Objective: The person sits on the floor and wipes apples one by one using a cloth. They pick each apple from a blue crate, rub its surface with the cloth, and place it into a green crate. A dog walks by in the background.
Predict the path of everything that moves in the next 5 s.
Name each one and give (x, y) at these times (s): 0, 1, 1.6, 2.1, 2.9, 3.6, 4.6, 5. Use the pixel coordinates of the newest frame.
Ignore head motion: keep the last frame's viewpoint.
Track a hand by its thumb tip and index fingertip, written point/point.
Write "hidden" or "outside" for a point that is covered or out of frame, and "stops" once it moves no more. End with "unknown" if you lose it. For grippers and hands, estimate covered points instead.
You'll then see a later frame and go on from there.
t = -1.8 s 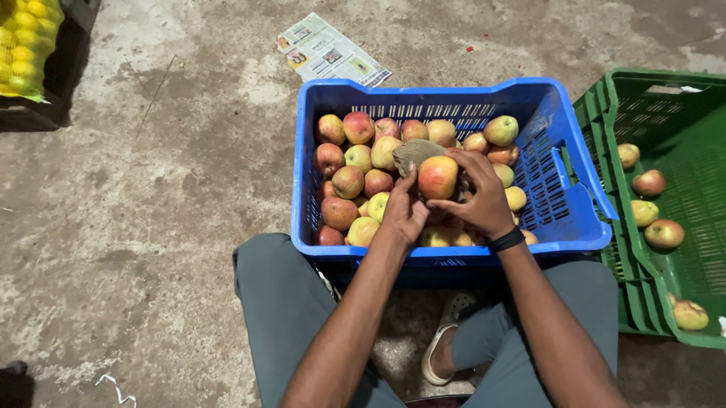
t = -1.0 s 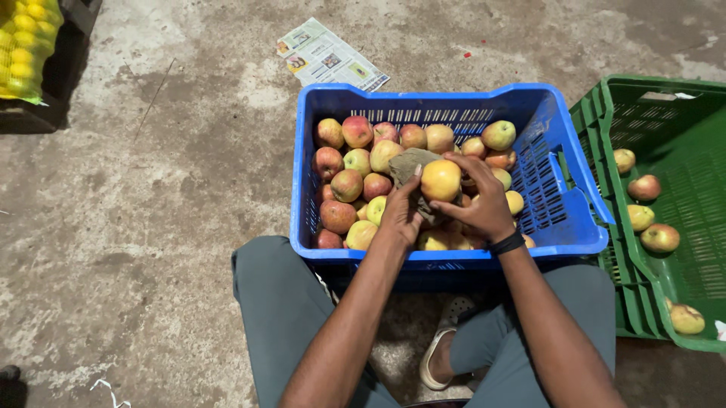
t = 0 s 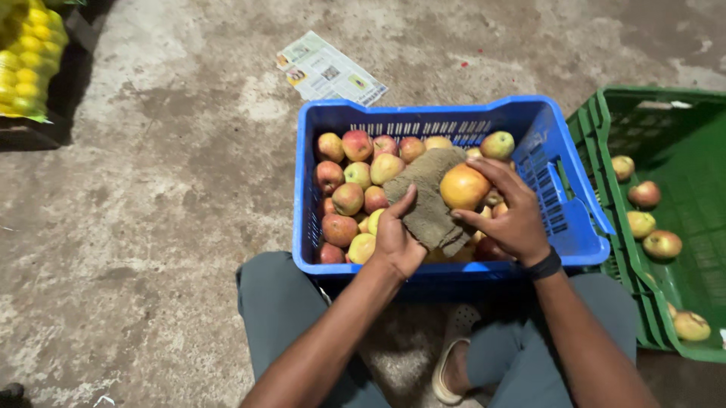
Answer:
olive-brown cloth: (428, 199) (421, 184) (418, 193) (415, 194) (416, 189) (416, 199) (417, 203) (416, 193)
red and golden-yellow apple: (464, 187) (432, 197) (440, 190) (435, 193) (434, 203) (441, 193) (444, 192) (437, 204)
right hand: (455, 218)/(474, 163) (430, 222)/(446, 176) (436, 217)/(448, 172) (435, 218)/(444, 173) (430, 228)/(446, 172) (439, 217)/(453, 172) (437, 218)/(457, 174) (435, 226)/(445, 181)

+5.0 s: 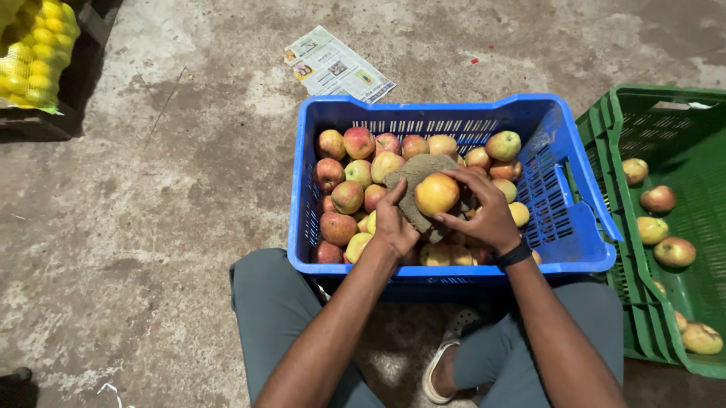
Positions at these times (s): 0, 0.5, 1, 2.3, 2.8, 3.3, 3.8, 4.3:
red and golden-yellow apple: (437, 195) (431, 193) (439, 184) (432, 195) (437, 191) (434, 194) (452, 190) (447, 189)
right hand: (434, 217)/(445, 171) (435, 216)/(448, 169) (436, 211)/(454, 167) (427, 218)/(438, 172) (430, 214)/(448, 168) (429, 220)/(441, 168) (438, 208)/(453, 159) (437, 206)/(463, 152)

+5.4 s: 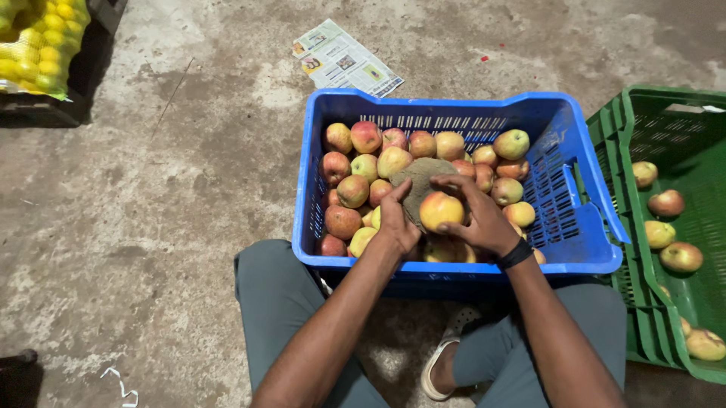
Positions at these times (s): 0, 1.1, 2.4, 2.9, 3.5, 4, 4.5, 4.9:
olive-brown cloth: (422, 184) (414, 193) (417, 204) (417, 204) (416, 202) (413, 193) (429, 199) (434, 199)
red and golden-yellow apple: (441, 212) (439, 202) (443, 191) (445, 188) (443, 190) (435, 199) (548, 156) (686, 214)
right hand: (434, 231)/(437, 183) (433, 223)/(437, 175) (434, 213)/(446, 165) (436, 209)/(448, 163) (435, 211)/(447, 166) (431, 223)/(437, 174) (526, 170)/(563, 145) (651, 207)/(660, 209)

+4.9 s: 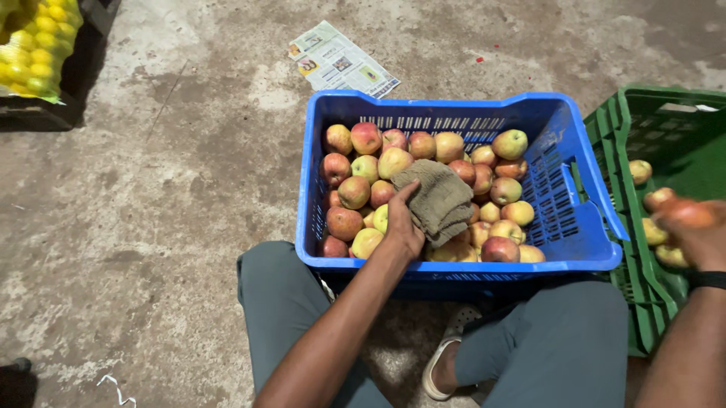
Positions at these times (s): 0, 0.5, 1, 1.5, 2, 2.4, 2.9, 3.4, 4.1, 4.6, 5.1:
olive-brown cloth: (437, 201) (390, 164) (342, 136) (381, 139) (434, 193) (434, 181) (432, 206) (438, 209) (434, 210) (440, 211) (433, 208)
red and golden-yellow apple: (684, 215) (675, 224) (664, 235) (650, 249) stops
pale yellow and red apple with green sticker: (396, 163) (394, 162) (392, 161) (445, 195) (455, 178) (447, 207) (452, 190) (458, 184) (452, 198) (458, 178) (448, 189)
left hand: (416, 180)/(432, 175) (372, 160)/(380, 149) (327, 138)/(333, 124) (350, 139)/(366, 123) (421, 173)/(432, 164) (417, 177)/(437, 172) (415, 184)/(441, 177) stops
right hand: (650, 208)/(658, 210) (655, 212)/(668, 203) (401, 174)/(396, 141) (443, 207)/(433, 178) (451, 207)/(468, 159) (455, 226)/(455, 183) (447, 214)/(456, 168) (446, 208)/(463, 162) (442, 219)/(453, 176) (449, 202)/(457, 161) (441, 211)/(445, 166)

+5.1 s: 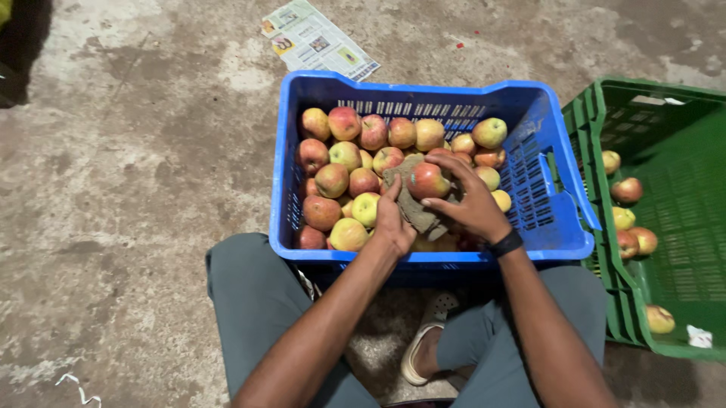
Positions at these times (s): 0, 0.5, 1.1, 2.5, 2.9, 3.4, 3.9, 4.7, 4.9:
olive-brown cloth: (413, 199) (415, 197) (415, 193) (420, 180) (421, 202) (417, 198) (416, 181) (414, 188) (416, 200)
pale yellow and red apple with green sticker: (429, 182) (439, 173) (444, 178) (442, 196) (441, 185) (434, 195) (429, 206) (432, 202) (440, 184)
right hand: (421, 205)/(426, 158) (424, 190)/(440, 150) (431, 195)/(453, 154) (439, 217)/(442, 163) (451, 198)/(456, 160) (439, 219)/(445, 173) (429, 229)/(428, 180) (434, 226)/(431, 180) (435, 212)/(439, 167)

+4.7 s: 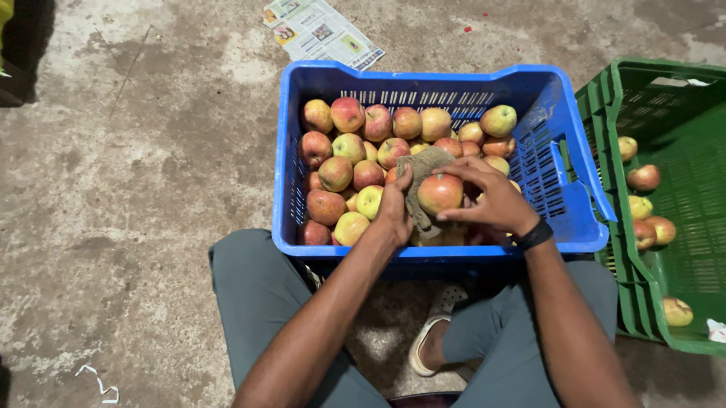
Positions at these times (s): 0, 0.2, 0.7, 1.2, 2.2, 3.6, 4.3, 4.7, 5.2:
olive-brown cloth: (422, 179) (424, 192) (428, 193) (423, 181) (416, 170) (415, 160) (418, 166) (425, 158) (426, 158)
pale yellow and red apple with green sticker: (440, 194) (448, 175) (454, 167) (452, 163) (431, 197) (428, 190) (437, 180) (439, 184) (438, 197)
left hand: (408, 163)/(432, 165) (407, 164)/(431, 165) (408, 163)/(428, 161) (400, 161)/(425, 157) (398, 164)/(417, 159) (393, 161)/(419, 156) (398, 159)/(425, 154) stops
right hand: (443, 218)/(439, 171) (444, 204)/(447, 157) (441, 193)/(464, 143) (445, 196)/(452, 142) (430, 222)/(423, 177) (441, 211)/(443, 149) (435, 209)/(438, 150) (441, 213)/(441, 155) (438, 219)/(435, 164)

